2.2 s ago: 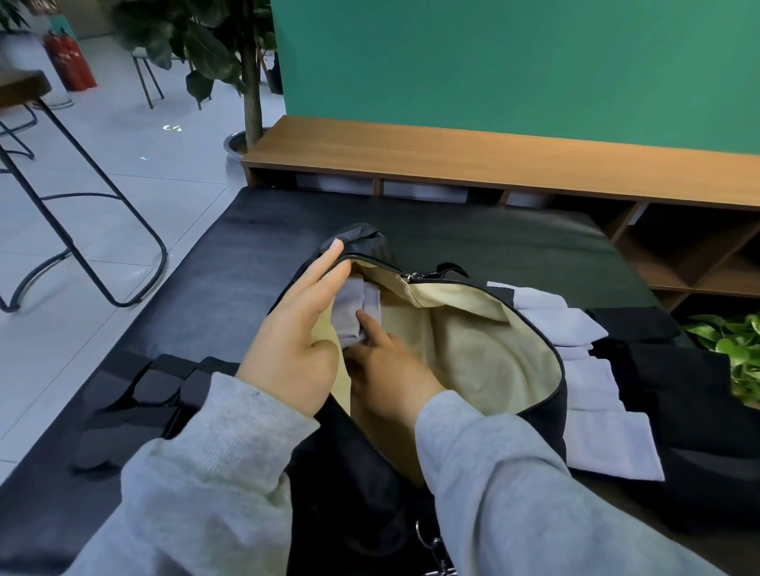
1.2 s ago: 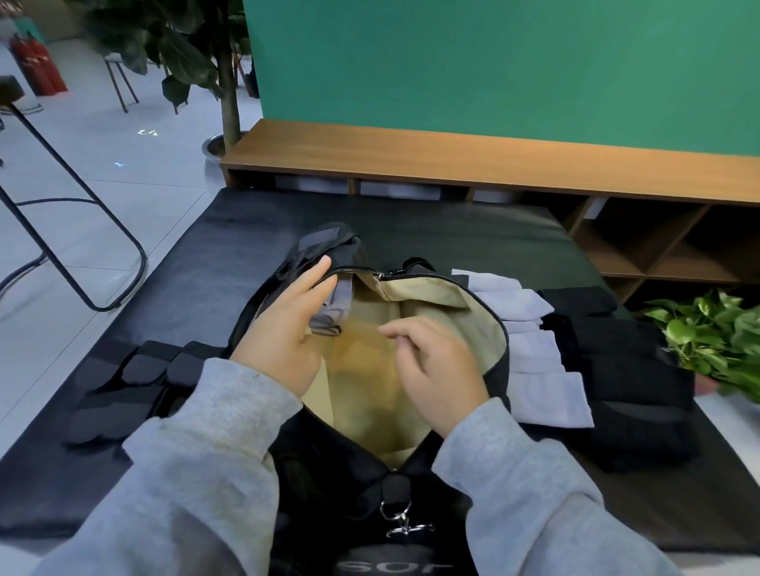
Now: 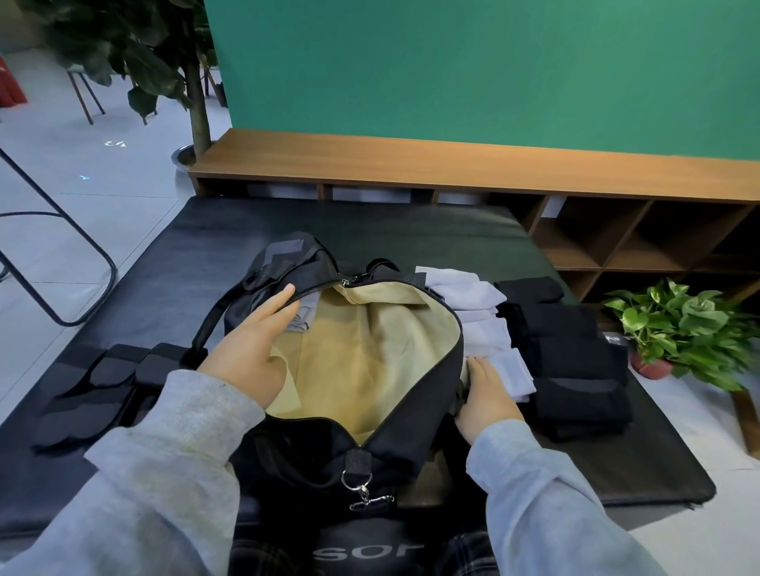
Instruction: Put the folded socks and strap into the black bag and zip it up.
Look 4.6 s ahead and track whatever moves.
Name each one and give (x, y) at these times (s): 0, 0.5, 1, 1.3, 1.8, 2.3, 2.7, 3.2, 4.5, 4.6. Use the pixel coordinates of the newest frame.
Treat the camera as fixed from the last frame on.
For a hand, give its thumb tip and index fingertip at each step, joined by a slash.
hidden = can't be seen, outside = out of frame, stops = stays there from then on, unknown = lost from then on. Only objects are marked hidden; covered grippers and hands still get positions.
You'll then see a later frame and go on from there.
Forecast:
black duffel bag with tan lining: (342, 366) (342, 367) (344, 371) (346, 371) (345, 372) (345, 371) (341, 371) (333, 368) (324, 358) (323, 358)
folded light gray socks: (503, 375) (497, 385) (484, 396) (482, 399) (479, 407) (502, 373) (437, 340) (348, 334) (341, 310) (341, 310)
left hand: (261, 348)/(296, 286) (266, 347)/(297, 286) (274, 342)/(298, 282) (277, 342)/(299, 283) (273, 345)/(296, 285) (271, 340)/(287, 282) (273, 337)/(285, 278) (275, 320)/(277, 261) (279, 324)/(292, 259) (278, 324)/(289, 257)
right hand: (457, 398)/(458, 367) (481, 404)/(465, 386) (496, 410)/(480, 377) (486, 416)/(484, 394) (478, 428)/(480, 376) (505, 409)/(483, 390) (442, 373)/(426, 341) (356, 351)/(343, 322) (342, 323)/(346, 301) (338, 328)/(344, 302)

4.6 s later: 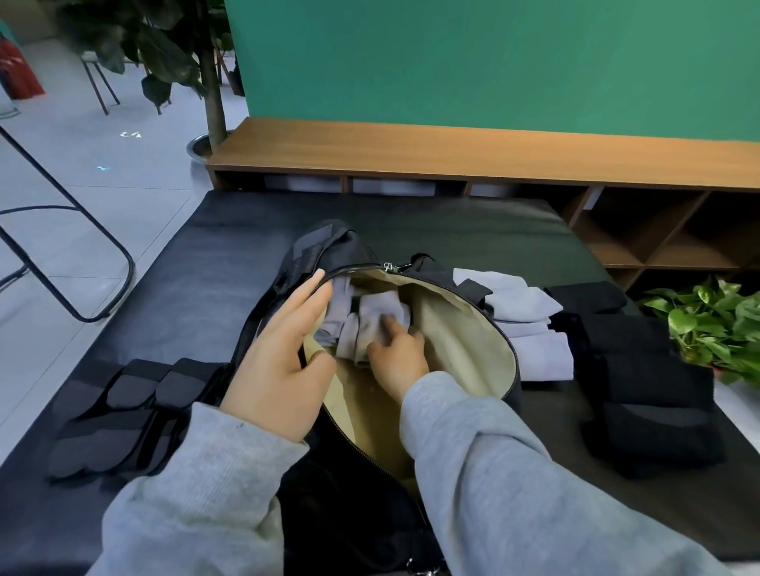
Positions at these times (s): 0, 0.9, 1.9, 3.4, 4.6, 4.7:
black duffel bag with tan lining: (373, 392) (371, 389) (396, 402) (402, 402) stops
folded light gray socks: (544, 356) (544, 356) (544, 356) (546, 349) (568, 404) (567, 403)
left hand: (319, 351)/(331, 271) (322, 354)/(336, 279) (361, 381)/(355, 306) (365, 374)/(363, 309) (360, 381)/(355, 317) (360, 381)/(356, 317)
right hand: (375, 343)/(381, 312) (354, 354)/(372, 319) (546, 381)/(527, 350) (516, 389)/(498, 359) (552, 437)/(559, 438) (547, 433)/(552, 431)

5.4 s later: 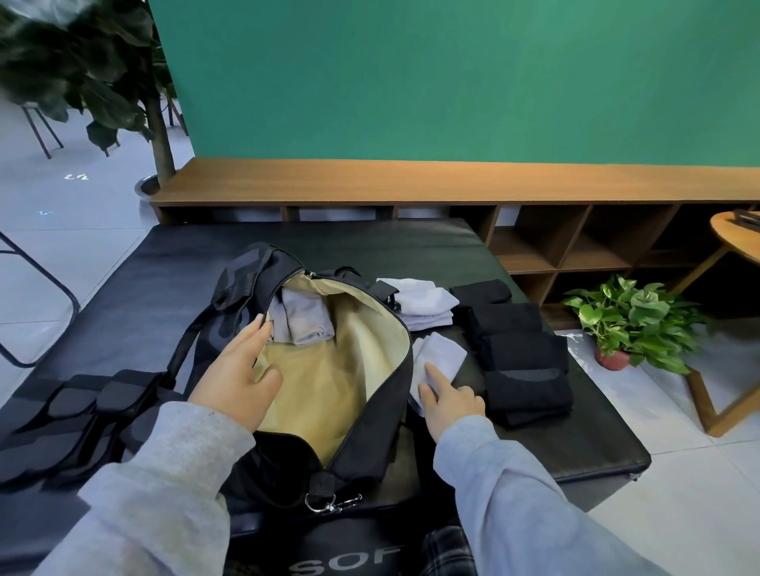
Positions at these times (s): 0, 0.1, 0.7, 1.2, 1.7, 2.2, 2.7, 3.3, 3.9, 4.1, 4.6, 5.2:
black duffel bag with tan lining: (309, 378) (307, 379) (308, 380) (306, 386) (292, 374) (286, 374) (283, 376) (284, 375) (293, 375) (293, 376) (295, 374) (299, 372)
folded light gray socks: (437, 366) (437, 364) (435, 353) (398, 312) (298, 378) (280, 363) (257, 371) (251, 378) (248, 366) stops
left hand: (270, 362)/(268, 311) (270, 360)/(267, 309) (249, 363)/(262, 310) (230, 375)/(247, 313) (203, 373)/(227, 300) (193, 382)/(218, 306) (206, 395)/(223, 310) (214, 391)/(226, 307) (225, 381)/(243, 305) (236, 381)/(250, 307) (261, 380)/(271, 311) (258, 385)/(279, 316)
right hand: (426, 380)/(429, 359) (421, 372)/(424, 355) (427, 383)/(413, 375) (402, 338)/(386, 301) (310, 401)/(295, 387) (300, 379)/(273, 346) (259, 392)/(255, 352) (254, 395)/(252, 360) (321, 328)/(303, 312) (382, 311)/(368, 296) (415, 339)/(422, 302) (407, 322)/(403, 309)

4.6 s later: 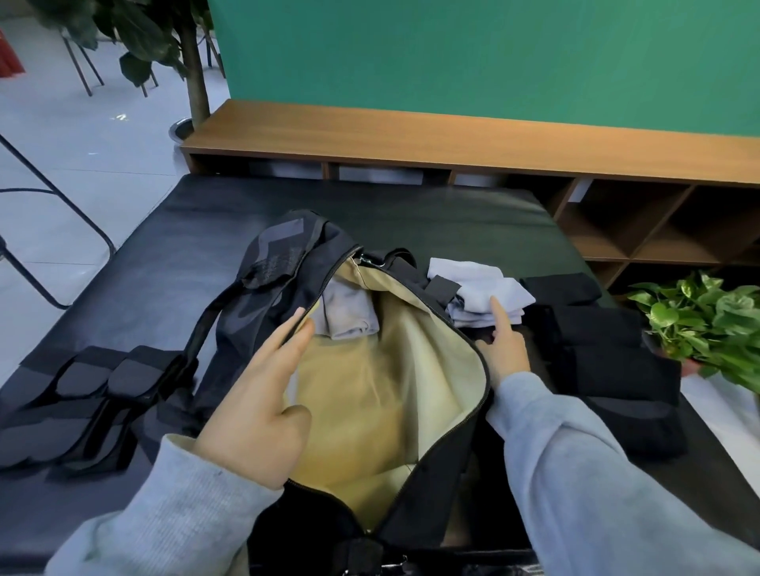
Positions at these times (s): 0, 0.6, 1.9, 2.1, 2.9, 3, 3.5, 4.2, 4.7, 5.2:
black duffel bag with tan lining: (342, 392) (347, 389) (342, 398) (342, 398) (341, 410) (340, 412) (327, 409) stops
folded light gray socks: (493, 298) (490, 294) (481, 301) (488, 299) (392, 349) (368, 369) (317, 374) (339, 364) (307, 369) (306, 369)
left hand: (299, 393)/(317, 307) (294, 396)/(326, 316) (262, 393)/(284, 313) (258, 394)/(282, 308) (232, 410)/(260, 312) (231, 411)/(258, 311) (225, 417)/(257, 319) (223, 421)/(253, 321) (232, 421)/(261, 323) (241, 419)/(266, 321)
right hand: (477, 340)/(489, 296) (467, 318)/(462, 300) (452, 315)/(454, 302) (473, 314)/(470, 293) (400, 372)/(369, 327) (379, 388)/(346, 344) (336, 384)/(292, 360) (357, 375)/(341, 346) (316, 378)/(300, 347) (304, 390)/(296, 349)

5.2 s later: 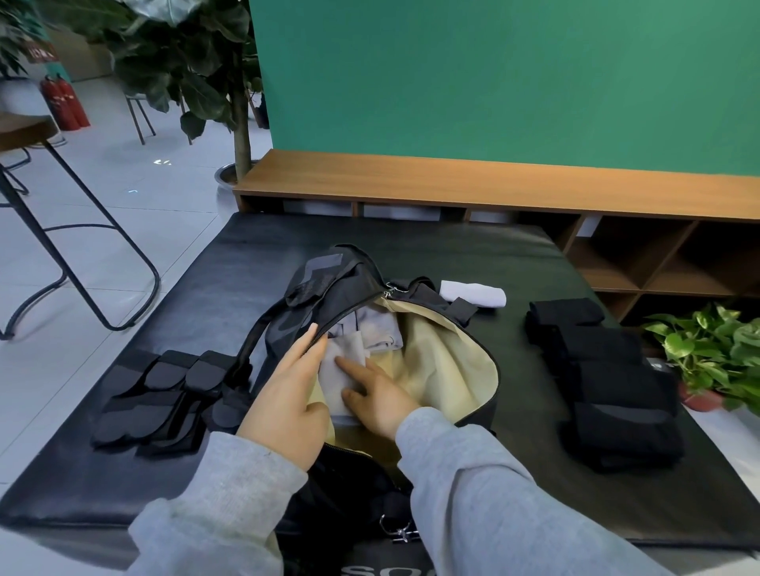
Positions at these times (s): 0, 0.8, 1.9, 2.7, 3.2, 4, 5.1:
black duffel bag with tan lining: (370, 392) (376, 390) (385, 369) (389, 360) (385, 378) (375, 398) (372, 399)
folded light gray socks: (473, 293) (473, 293) (473, 293) (452, 294) (473, 295) (404, 356) (391, 382)
left hand: (304, 398)/(323, 324) (328, 390)/(342, 322) (359, 365)/(374, 304) (369, 357)/(375, 304) (352, 369)/(357, 310) (290, 393)/(308, 325) (292, 399)/(306, 330)
right hand: (345, 388)/(337, 355) (482, 324)/(459, 320) (465, 313)/(470, 270) (455, 311)/(453, 304) (488, 314)/(488, 310) (407, 368)/(386, 346) (411, 409)/(383, 367)

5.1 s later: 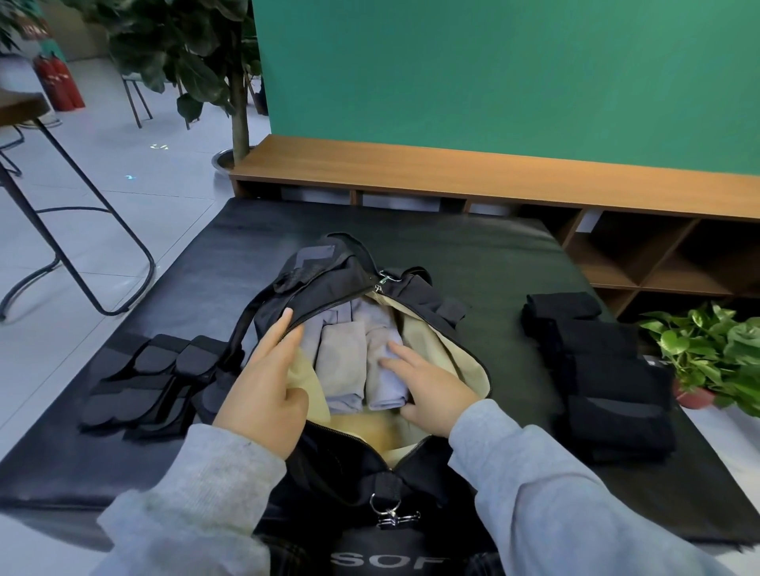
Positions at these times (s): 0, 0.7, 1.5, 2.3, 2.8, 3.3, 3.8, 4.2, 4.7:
folded light gray socks: (385, 371) (411, 408) stops
folded black socks: (619, 428) (619, 428) (619, 428) (593, 444) (534, 432) (528, 391) (376, 376) (411, 362) (391, 364)
left hand: (282, 385)/(298, 315) (303, 391)/(301, 316) (345, 408)/(326, 335) (340, 407)/(324, 336) (337, 413)/(324, 339) (329, 378)/(297, 313) (291, 401)/(298, 310) (290, 408)/(302, 318) (294, 400)/(303, 312)
right hand: (404, 398)/(377, 355) (430, 402)/(409, 388) (570, 469)/(597, 413) (615, 480)/(587, 421) (533, 446)/(510, 430) (518, 402)/(501, 370) (373, 398)/(357, 360) (412, 377)/(405, 349) (409, 376)/(388, 344)

